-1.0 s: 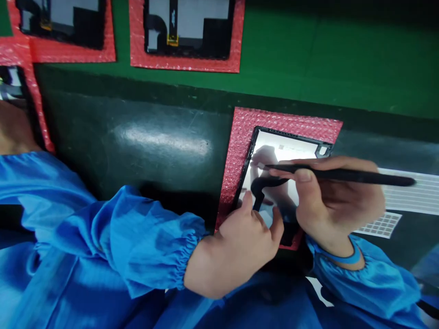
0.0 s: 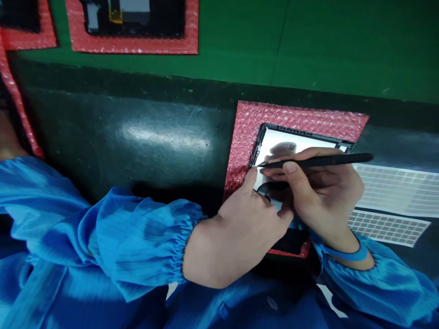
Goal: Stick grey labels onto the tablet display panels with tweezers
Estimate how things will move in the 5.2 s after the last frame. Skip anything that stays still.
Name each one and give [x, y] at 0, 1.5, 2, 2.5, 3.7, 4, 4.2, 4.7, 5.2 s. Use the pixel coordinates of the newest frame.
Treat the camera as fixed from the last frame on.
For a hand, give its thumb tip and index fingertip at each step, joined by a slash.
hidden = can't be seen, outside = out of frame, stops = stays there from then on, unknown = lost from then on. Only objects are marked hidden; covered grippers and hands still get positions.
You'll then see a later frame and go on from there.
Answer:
black tweezers: [317, 161] hidden hidden [420, 203] [412, 230] [410, 228] [408, 226] [423, 210] [380, 193]
display panel on pink bubble wrap: [295, 183] outside hidden hidden hidden hidden hidden hidden hidden
display panel on pink bubble wrap: [134, 9] [134, 9] outside outside [278, 193] stops
small grey label: hidden hidden hidden hidden [336, 218] [336, 218] [336, 217] [338, 205] [312, 197]
left hand: [268, 211]/[272, 209] outside unknown

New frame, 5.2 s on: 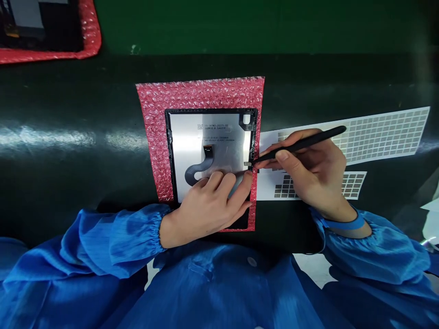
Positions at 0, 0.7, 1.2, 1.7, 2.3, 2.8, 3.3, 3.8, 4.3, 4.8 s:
black tweezers: [298, 145] [300, 144] [345, 140] [344, 138] [343, 134] [377, 130] [205, 141] [199, 139] [203, 135] [342, 142]
display panel on pink bubble wrap: [211, 166] [211, 166] [211, 166] [211, 166] [211, 166] [211, 166] [211, 166] [211, 166] [211, 166] [200, 188]
small grey label: hidden hidden hidden [279, 146] [278, 145] [282, 151] [167, 158] [164, 156] [187, 153] [176, 156]
left hand: [248, 201]/[249, 172] [249, 200]/[249, 168] [271, 203]/[273, 164] [271, 201]/[273, 164] [271, 200]/[273, 164] [264, 218]/[265, 181] [203, 202]/[214, 178] [202, 199]/[212, 182] [200, 198]/[213, 183] [167, 187]/[161, 199]
right hand: [275, 154]/[282, 144] [276, 154]/[282, 143] [310, 150]/[324, 134] [302, 152]/[317, 133] [304, 148]/[319, 130] [330, 136]/[351, 125] [189, 149]/[193, 140] [183, 150]/[187, 138] [188, 144]/[190, 134] [311, 144]/[328, 131]

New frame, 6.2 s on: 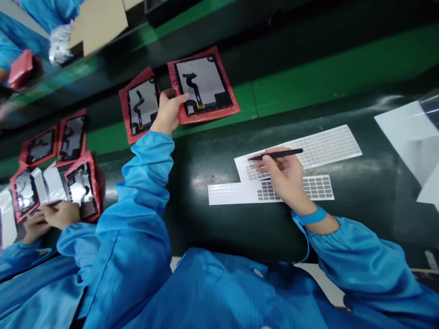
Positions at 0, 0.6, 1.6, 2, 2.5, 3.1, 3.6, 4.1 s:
black tweezers: [276, 154] [287, 154] [285, 183] [286, 177] [258, 158] [257, 158] [265, 156] [274, 159]
small grey label: hidden hidden [256, 192] [257, 190] [232, 172] stops
right hand: [262, 157]/[266, 153] [271, 155]/[277, 151] [271, 188]/[273, 182] [275, 180]/[277, 177] [246, 161]/[251, 158] [245, 165]/[249, 159] [254, 163]/[255, 156] [258, 171]/[259, 159]

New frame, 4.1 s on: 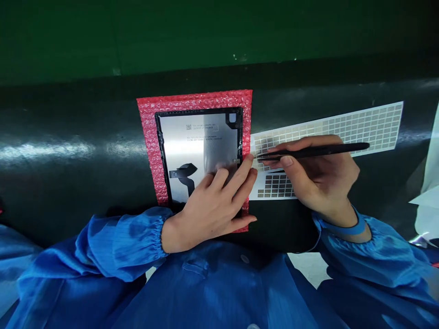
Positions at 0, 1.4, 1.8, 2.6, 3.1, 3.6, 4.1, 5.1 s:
black tweezers: [312, 152] [316, 132] [200, 129] [192, 135] [197, 137] [195, 135] [197, 129] [317, 141]
display panel on pink bubble wrap: [201, 164] [201, 164] [201, 164] [201, 164] [201, 164] [201, 164] [201, 164] [156, 113]
small grey label: [256, 158] [253, 151] [161, 145] [159, 150] [162, 151] [173, 153] [185, 151] hidden
left hand: [255, 213]/[254, 170] [258, 222]/[260, 176] [212, 212]/[207, 166] [196, 196]/[207, 167] [196, 194]/[205, 167] [199, 197]/[205, 169] [203, 213]/[209, 169] [127, 119]/[94, 104]
right hand: [276, 164]/[285, 145] [285, 139]/[294, 129] [184, 135]/[189, 130] [180, 142]/[179, 138] [183, 146]/[181, 137] [181, 147]/[178, 136] [180, 133]/[186, 129] [298, 141]/[300, 136]

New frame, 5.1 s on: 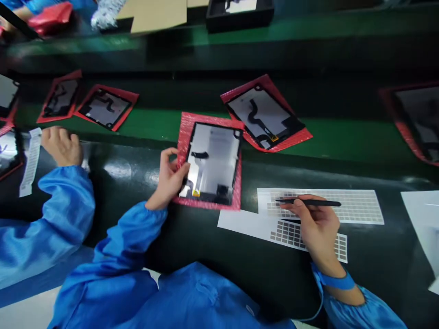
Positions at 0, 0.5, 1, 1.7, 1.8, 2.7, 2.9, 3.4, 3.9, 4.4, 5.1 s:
black tweezers: [309, 202] [313, 203] [318, 207] [308, 203] [312, 207] [306, 235] [306, 235] [305, 232] [273, 192] stops
display panel on pink bubble wrap: [211, 164] [194, 108] [175, 117] [175, 117] [175, 117] [175, 117] hidden hidden hidden hidden hidden
display panel on pink bubble wrap: [264, 115] [264, 115] [246, 115] [222, 209] [222, 209] [220, 198] stops
small grey label: hidden hidden hidden hidden hidden [270, 235] [270, 235] [269, 235] [243, 199] stops
left hand: [193, 163]/[181, 154] [215, 106]/[210, 110] [241, 108]/[231, 116] [200, 221]/[189, 208] [199, 221]/[191, 207] [254, 272]/[265, 246] [254, 273]/[265, 246] [255, 275]/[265, 245] [246, 234]/[247, 212] [242, 229]/[245, 206] [245, 228]/[247, 202]
right hand: [294, 198]/[298, 197] [300, 200]/[303, 198] [306, 203]/[307, 200] [293, 200]/[298, 195] [294, 208]/[298, 202] [286, 236]/[291, 228] [287, 236]/[291, 229] [291, 233]/[296, 228] [260, 194]/[265, 190] stops

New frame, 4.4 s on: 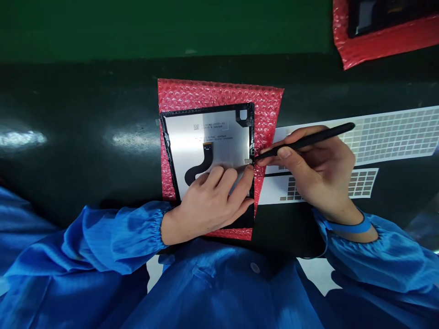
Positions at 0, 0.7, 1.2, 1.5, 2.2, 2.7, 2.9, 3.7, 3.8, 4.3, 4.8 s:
black tweezers: [304, 142] [307, 140] [369, 140] [356, 141] [356, 138] [376, 129] [329, 134] [192, 132] [194, 132] [198, 130] [252, 132]
small grey label: [248, 162] [249, 161] hidden hidden hidden hidden [240, 159] hidden hidden hidden hidden
small grey label: hidden hidden hidden [289, 152] [290, 152] [293, 151] [259, 153] [167, 154] [168, 153] [183, 151] [181, 151]
left hand: [247, 197]/[249, 166] [250, 196]/[251, 161] [266, 198]/[267, 159] [281, 209]/[283, 164] [277, 206]/[283, 164] [276, 213]/[289, 164] [256, 224]/[256, 192] [208, 192]/[220, 169] [210, 191]/[219, 169] [206, 186]/[212, 174] [176, 171]/[169, 176]
right hand: [276, 150]/[286, 143] [281, 148]/[289, 140] [325, 151]/[340, 136] [311, 155]/[325, 137] [312, 152]/[325, 136] [341, 137]/[352, 127] [307, 133]/[319, 123] [183, 140]/[181, 137] [184, 139]/[183, 136] [186, 141]/[187, 134] [232, 136]/[239, 122]

